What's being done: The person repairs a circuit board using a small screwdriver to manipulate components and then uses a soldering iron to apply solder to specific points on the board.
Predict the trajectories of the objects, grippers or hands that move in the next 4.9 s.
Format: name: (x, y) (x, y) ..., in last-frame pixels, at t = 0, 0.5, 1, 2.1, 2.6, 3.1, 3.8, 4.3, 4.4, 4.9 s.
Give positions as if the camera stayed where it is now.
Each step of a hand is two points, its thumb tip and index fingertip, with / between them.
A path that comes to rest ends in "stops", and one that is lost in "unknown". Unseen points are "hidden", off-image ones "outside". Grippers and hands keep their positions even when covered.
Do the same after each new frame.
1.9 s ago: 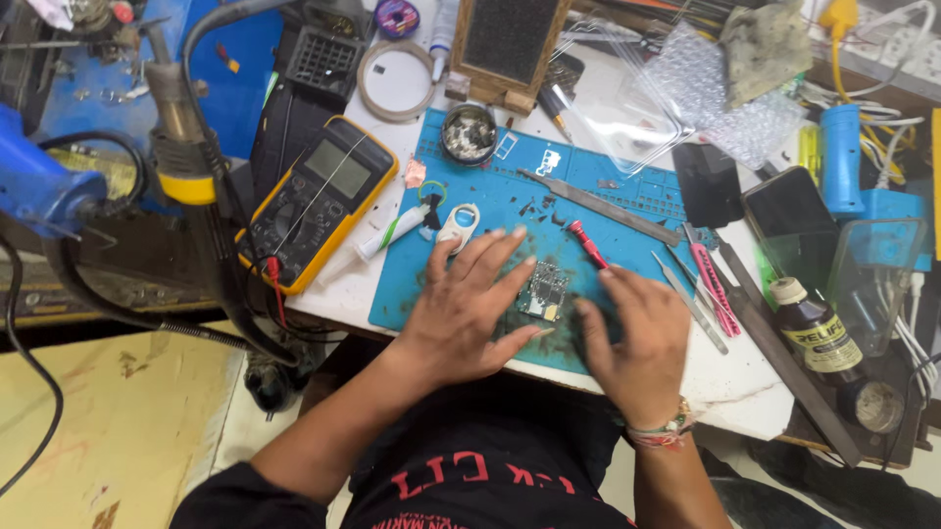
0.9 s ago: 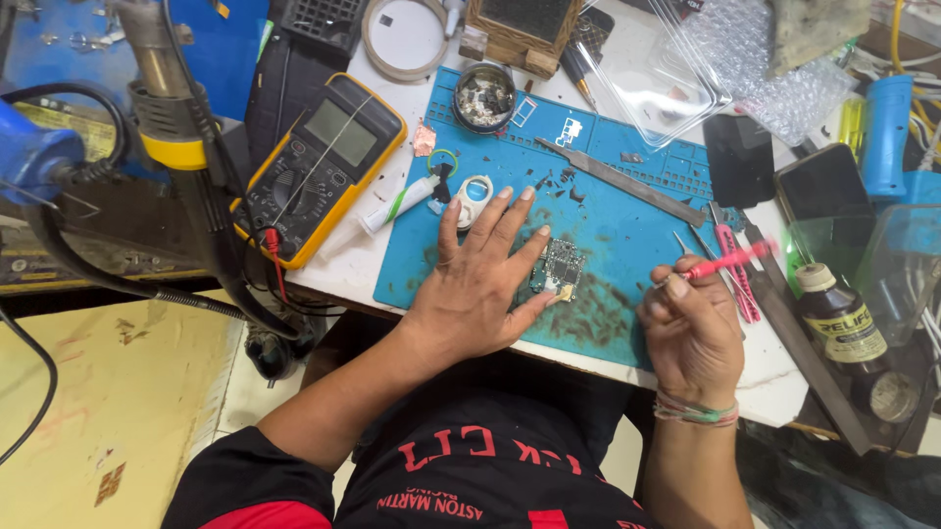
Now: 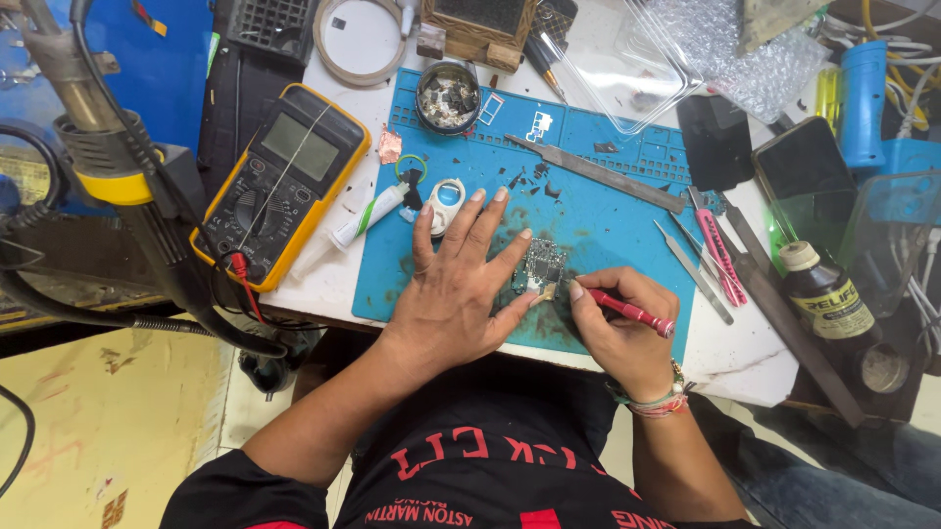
red precision screwdriver: (626, 309) (626, 310) (625, 313) (623, 307) (620, 301) (619, 301) (610, 317) (594, 262) stops
small circuit board: (540, 270) (543, 269) (546, 268) (549, 264) (551, 262) (562, 259) (562, 257) (564, 268) (567, 274) (560, 307)
right hand: (576, 285)/(586, 282) (576, 288)/(586, 288) (579, 288)/(588, 289) (584, 280)/(593, 274) (584, 276)/(592, 270) (589, 274)/(595, 268) (573, 314)/(579, 303) (606, 386)/(633, 367) (617, 381)/(647, 358) (586, 469)/(604, 455)

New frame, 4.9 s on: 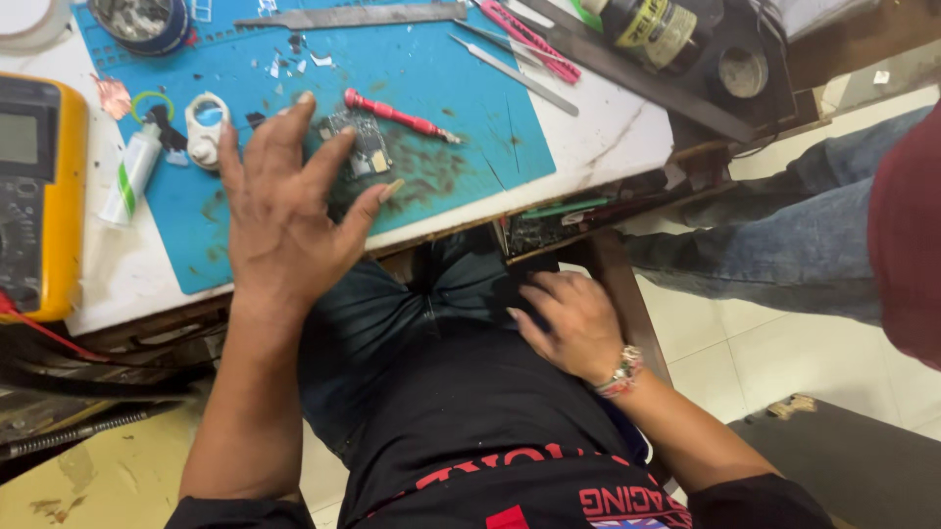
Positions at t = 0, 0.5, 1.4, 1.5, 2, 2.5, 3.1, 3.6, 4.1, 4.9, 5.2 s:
pointed metal tweezers: (500, 43) (500, 43) (500, 43) (500, 43) (500, 43) (500, 43) (500, 43) (517, 55) (518, 139) (492, 158) (495, 153)
tool drawer: (603, 216) (596, 216) (624, 289) (623, 281) (603, 221) hidden hidden hidden hidden hidden hidden
left hand: (386, 195)/(345, 134) (400, 235)/(354, 152) (384, 244)/(345, 161) (379, 235)/(341, 152) (452, 305)/(445, 302) (416, 271)/(414, 264) (447, 282)/(447, 263) (364, 189)/(297, 112) (362, 183)/(316, 122) (358, 182)/(327, 125) (351, 174)/(337, 128)
right hand: (519, 310)/(526, 286) (527, 262)/(536, 243) (545, 391)/(563, 373) (543, 381)/(562, 364) (523, 277)/(538, 261) (537, 242)/(548, 215) (487, 99)/(488, 81) (505, 18)/(502, 11) (449, 108)/(442, 75) (424, 145)/(420, 121) (430, 147)/(424, 122)

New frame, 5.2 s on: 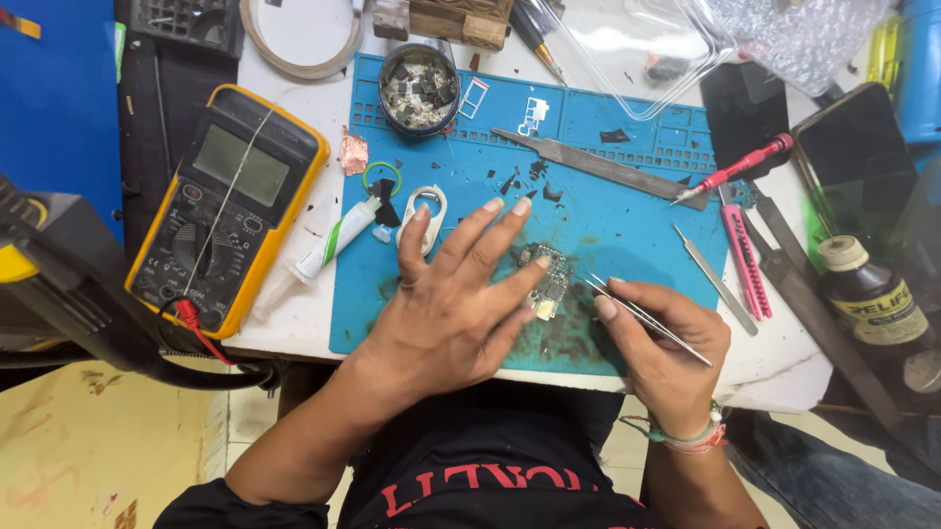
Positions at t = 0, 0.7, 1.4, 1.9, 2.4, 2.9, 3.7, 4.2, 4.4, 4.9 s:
pointed metal tweezers: (650, 322) (643, 335) (643, 337) (642, 338) (631, 348) (628, 341) (615, 349) (614, 344) (613, 342) (605, 343)
left hand: (530, 314)/(539, 267) (536, 316)/(538, 278) (537, 319)/(539, 281) (537, 321)/(536, 283) (535, 324)/(536, 283) (538, 322)/(536, 281) (537, 333)/(530, 268) stops
right hand: (606, 309)/(613, 285) (597, 316)/(599, 300) (595, 316)/(597, 299) (593, 320)/(598, 303) (583, 325)/(589, 311) (583, 321)/(588, 308) (570, 329)/(571, 315) (569, 323)/(569, 308) (568, 324)/(568, 312) (557, 328)/(559, 315)

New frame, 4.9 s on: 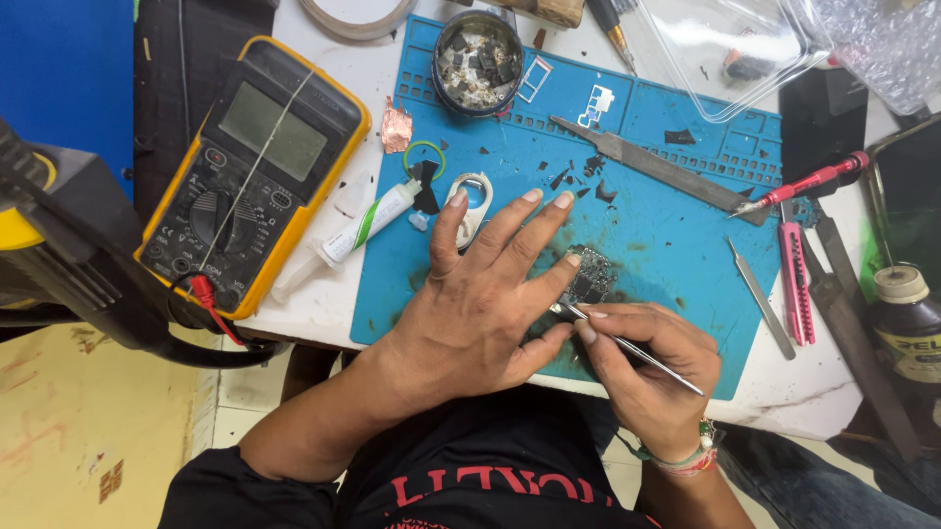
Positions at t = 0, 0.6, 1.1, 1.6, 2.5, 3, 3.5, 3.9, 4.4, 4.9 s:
small circuit board: (585, 281) (588, 282) (587, 282) (588, 283) (582, 291) (578, 297) (578, 297) (582, 303) (576, 294) (576, 292)
pointed metal tweezers: (637, 351) (637, 353) (637, 354) (634, 354) (632, 383) (915, 515) outside (710, 369) (667, 360) (664, 351)
left hand: (566, 334)/(569, 264) (568, 332)/(567, 264) (568, 331)/(567, 263) (568, 332)/(567, 263) (556, 338)/(529, 329) outside/(768, 426) outside/(756, 526) (576, 360)/(611, 266) (580, 348)/(589, 287) (582, 341)/(587, 292)
right hand: (588, 330)/(593, 317) (589, 330)/(595, 320) (588, 331)/(593, 318) (585, 330)/(593, 320) (599, 351)/(613, 343) outside/(933, 454) outside (680, 343)/(691, 313) (641, 327)/(653, 313) (635, 321)/(645, 310)

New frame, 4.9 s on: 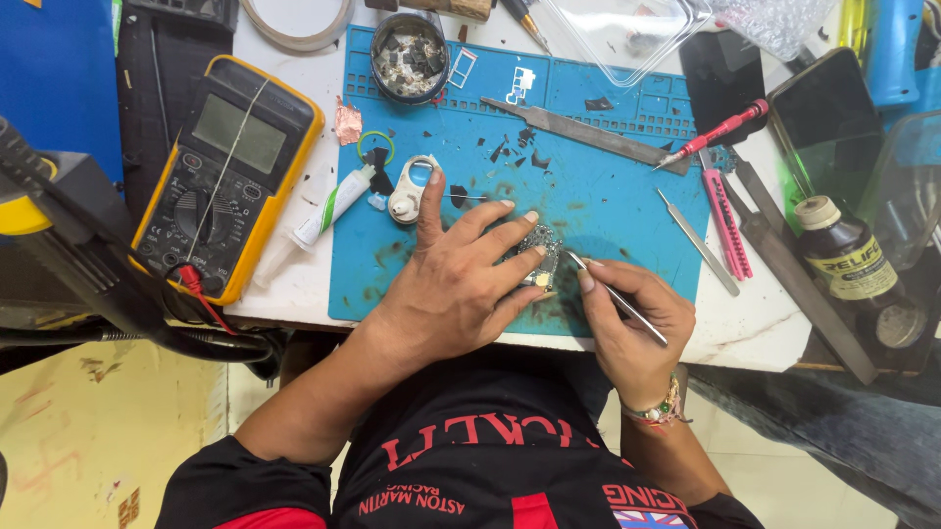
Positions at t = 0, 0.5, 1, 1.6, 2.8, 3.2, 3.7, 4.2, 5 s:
left hand: (539, 296)/(538, 252) (540, 294)/(538, 248) (544, 291)/(546, 248) (553, 284)/(554, 243) (528, 276)/(528, 261) (528, 295)/(537, 211) (546, 294)/(555, 222) stops
right hand: (591, 277)/(596, 265) (590, 277)/(595, 262) (594, 277)/(598, 262) (593, 273)/(599, 257) (588, 309)/(597, 292) (600, 284)/(608, 271) (600, 285)/(606, 275) (591, 275)/(597, 264) (589, 271)/(595, 260)

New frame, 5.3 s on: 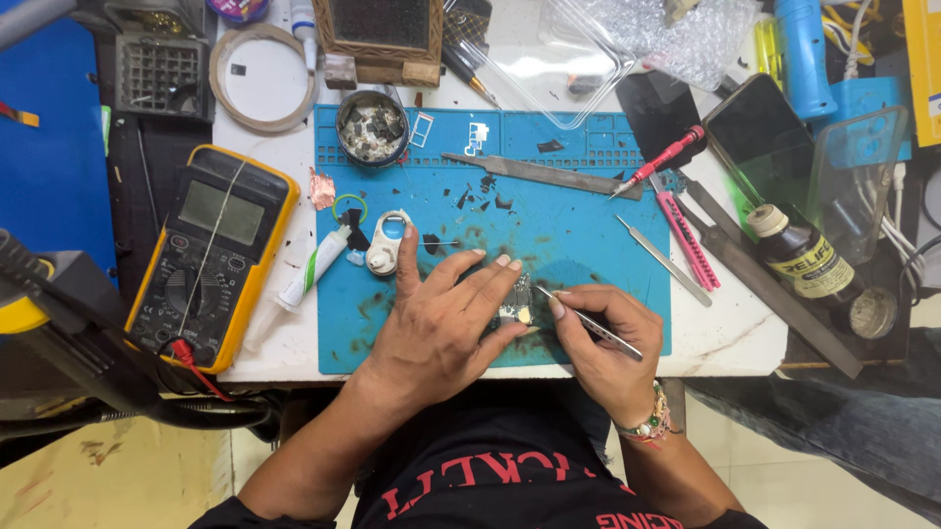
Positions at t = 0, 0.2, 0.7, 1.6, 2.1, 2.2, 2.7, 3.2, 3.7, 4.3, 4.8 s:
left hand: (519, 329)/(515, 264) (520, 331)/(515, 266) (520, 332)/(514, 267) (521, 332)/(513, 267) (520, 332)/(515, 270) (520, 332)/(515, 269) (521, 333)/(513, 268) (526, 333)/(504, 299) (524, 332)/(510, 283) stops
right hand: (561, 306)/(565, 297) (561, 306)/(565, 297) (561, 308)/(565, 297) (561, 307)/(565, 298) (562, 309)/(565, 298) (560, 308)/(564, 299) (562, 310)/(567, 300) (580, 306)/(585, 293) (565, 305)/(569, 295) stops

